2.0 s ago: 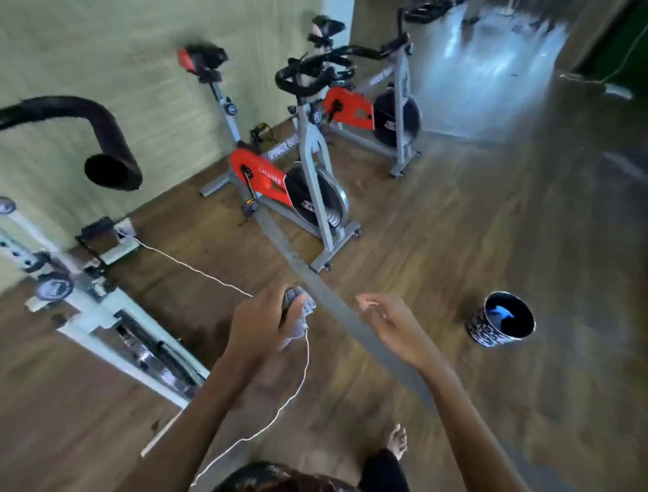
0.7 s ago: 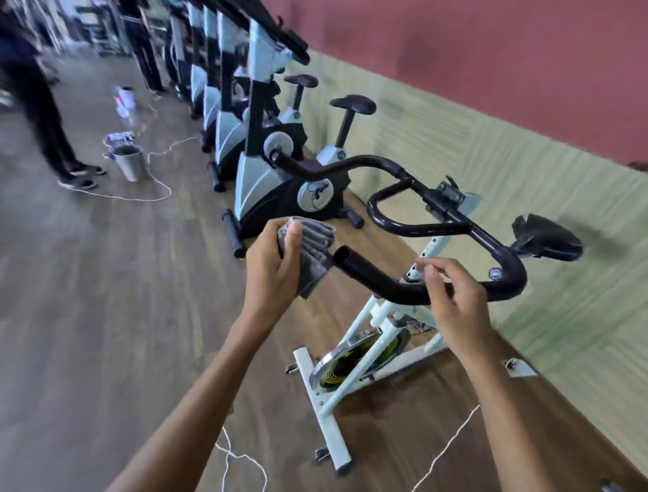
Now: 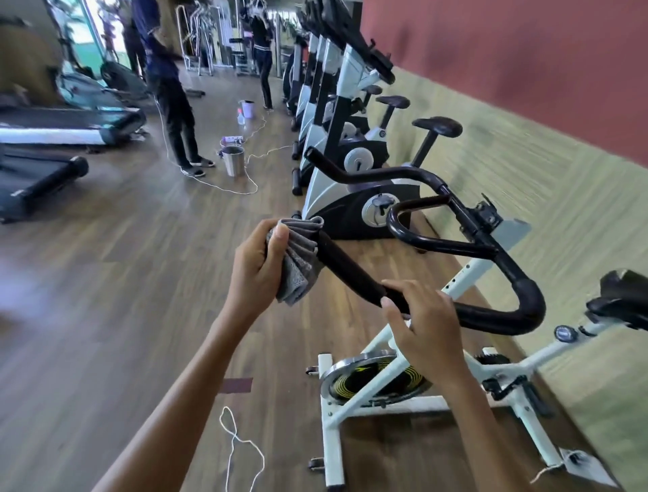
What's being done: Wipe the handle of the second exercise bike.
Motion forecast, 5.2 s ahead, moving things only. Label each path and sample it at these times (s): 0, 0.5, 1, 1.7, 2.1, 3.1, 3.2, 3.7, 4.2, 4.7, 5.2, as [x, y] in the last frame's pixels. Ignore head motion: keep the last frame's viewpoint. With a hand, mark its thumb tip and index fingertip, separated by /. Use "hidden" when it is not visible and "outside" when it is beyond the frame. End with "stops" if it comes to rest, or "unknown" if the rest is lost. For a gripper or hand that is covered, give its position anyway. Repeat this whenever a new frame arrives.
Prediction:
grey cleaning cloth: [297, 258] [325, 253] [340, 255] [338, 259] [339, 258] [368, 228] [382, 280] [380, 283] [378, 287] [368, 273] [375, 280]
left hand: [280, 223]/[294, 227] [309, 218]/[322, 220] [341, 232]/[337, 237] [340, 216]/[337, 234] [342, 223]/[337, 233] [378, 222]/[366, 214] [385, 276]/[379, 264] [403, 295]/[383, 288] [385, 280]/[368, 275] [371, 268]/[353, 261] [375, 273]/[365, 265]
right hand: [388, 296]/[379, 286] [386, 302]/[379, 288] [395, 302]/[399, 292] [399, 299]/[406, 291] [400, 306]/[411, 285] [411, 305]/[413, 287] [421, 304]/[414, 287] [426, 302]/[416, 291] stops

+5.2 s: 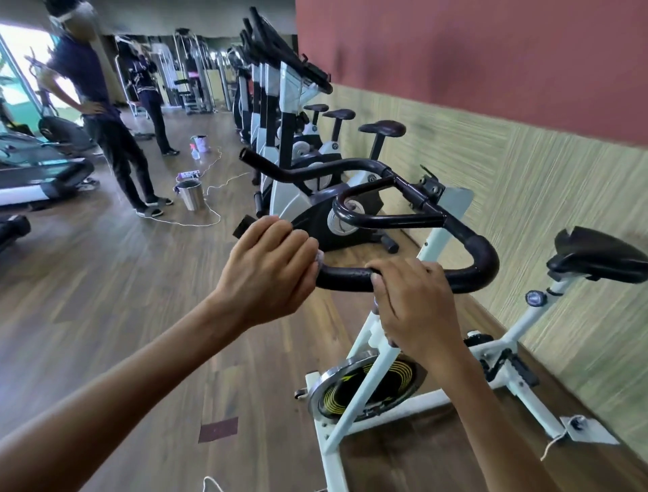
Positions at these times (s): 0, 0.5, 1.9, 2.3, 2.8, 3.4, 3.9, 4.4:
grey cleaning cloth: [317, 259] [296, 261] [286, 270] [291, 264] [280, 255] [324, 263] [329, 277] [334, 291]
left hand: [315, 250]/[305, 245] [319, 276]/[311, 251] [293, 271]/[245, 246] [296, 266]/[266, 235] [296, 271]/[297, 238] [335, 281]/[332, 262] [351, 274]/[341, 269] [293, 250]/[277, 255]
right hand: [377, 272]/[370, 267] [380, 281]/[379, 276] [378, 287]/[378, 262] [377, 288]/[378, 261] [374, 292]/[371, 261] [375, 285]/[365, 270] [397, 266]/[378, 259] [335, 262]/[343, 247]

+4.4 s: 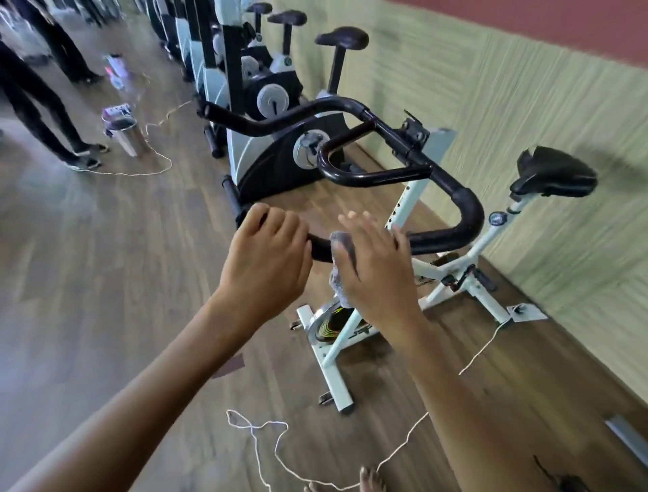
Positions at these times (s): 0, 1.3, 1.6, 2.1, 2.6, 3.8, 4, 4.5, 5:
grey cleaning cloth: [342, 266] [454, 227] [452, 198] [449, 194] [458, 219] [379, 248] [393, 248] [402, 256] [401, 254]
left hand: [300, 234]/[281, 239] [414, 236]/[394, 241] [413, 235]/[396, 242] [413, 237]/[397, 241] [394, 246]/[385, 236] [324, 243]/[306, 242] [337, 246]/[323, 251] [339, 259]/[329, 254] [321, 260]/[329, 230]
right hand: [342, 240]/[344, 220] [460, 221]/[458, 198] [458, 179]/[449, 168] [458, 182]/[447, 166] [454, 219]/[444, 205] [388, 236]/[386, 233] [404, 232]/[402, 237] [411, 259]/[407, 234] [409, 259]/[408, 235]

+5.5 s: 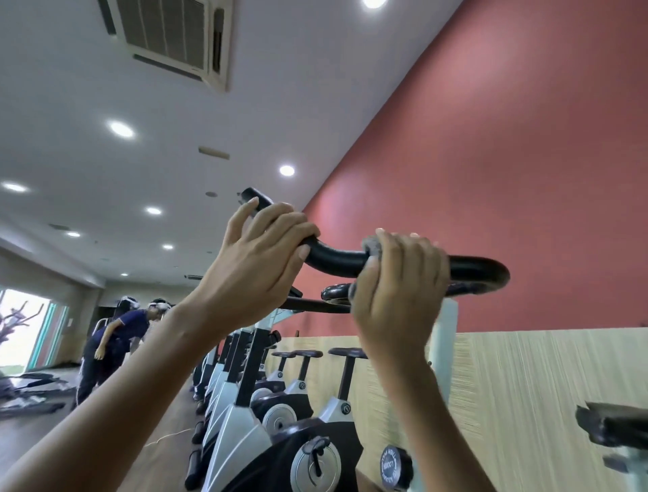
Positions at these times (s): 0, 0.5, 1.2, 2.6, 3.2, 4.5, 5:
grey cleaning cloth: [372, 256] [419, 250] [384, 255] [496, 288] [503, 282] [480, 270] [419, 261]
left hand: [300, 241]/[312, 234] [306, 243]/[315, 234] [312, 244]/[314, 236] [491, 279]/[449, 253] [477, 272]/[457, 249] [332, 251]/[323, 230] unknown
right hand: [380, 253]/[381, 238] [393, 269]/[424, 237] [361, 288]/[381, 245] [480, 286]/[504, 287] [488, 287]/[513, 279] [449, 282]/[478, 253] unknown

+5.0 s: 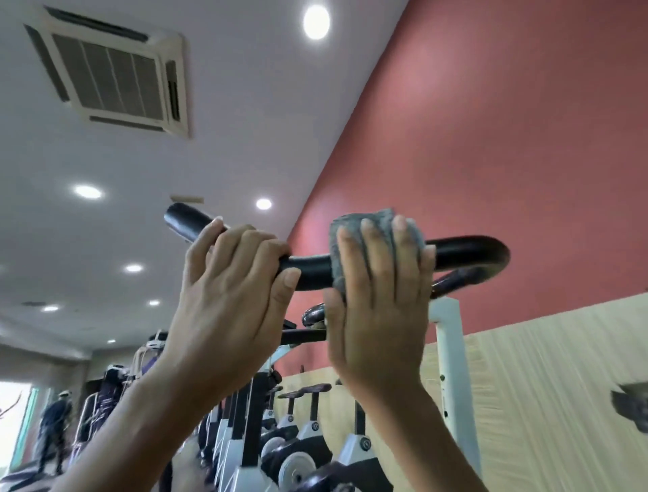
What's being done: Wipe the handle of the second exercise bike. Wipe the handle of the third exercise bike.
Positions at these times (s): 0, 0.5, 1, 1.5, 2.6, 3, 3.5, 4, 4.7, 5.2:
grey cleaning cloth: [400, 252] [319, 255] [365, 256] [379, 268] hidden hidden hidden hidden hidden hidden

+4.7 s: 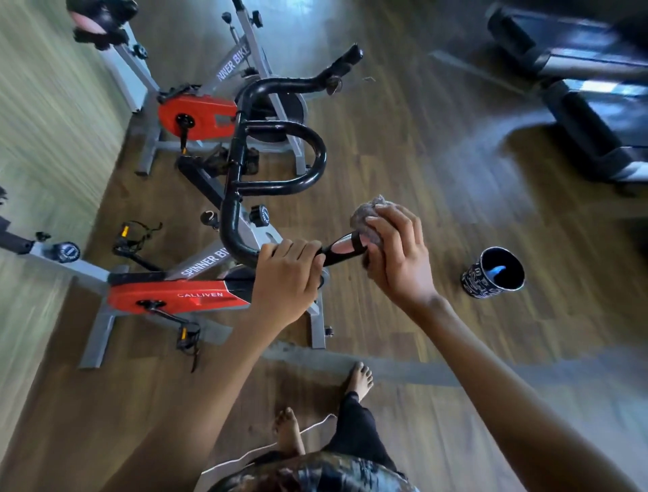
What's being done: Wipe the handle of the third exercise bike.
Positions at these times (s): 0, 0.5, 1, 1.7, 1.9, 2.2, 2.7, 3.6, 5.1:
grey cleaning cloth: [369, 220] [369, 236] [341, 235] [326, 253] [354, 240] [366, 249] [367, 251] [374, 234] [327, 254]
left hand: [316, 252]/[312, 251] [317, 253]/[313, 251] [315, 259]/[314, 261] [312, 267]/[310, 257] [311, 265]/[308, 251] [310, 263]/[308, 247] [300, 266]/[295, 242] [294, 267]/[290, 234] [254, 266]/[254, 234]
right hand: [372, 231]/[374, 216] [375, 221]/[369, 216] [331, 257]/[334, 239] [330, 262]/[335, 243] [356, 252]/[358, 229] [363, 261]/[373, 240] [346, 264]/[378, 240] [352, 247]/[385, 226] [313, 260]/[323, 251]

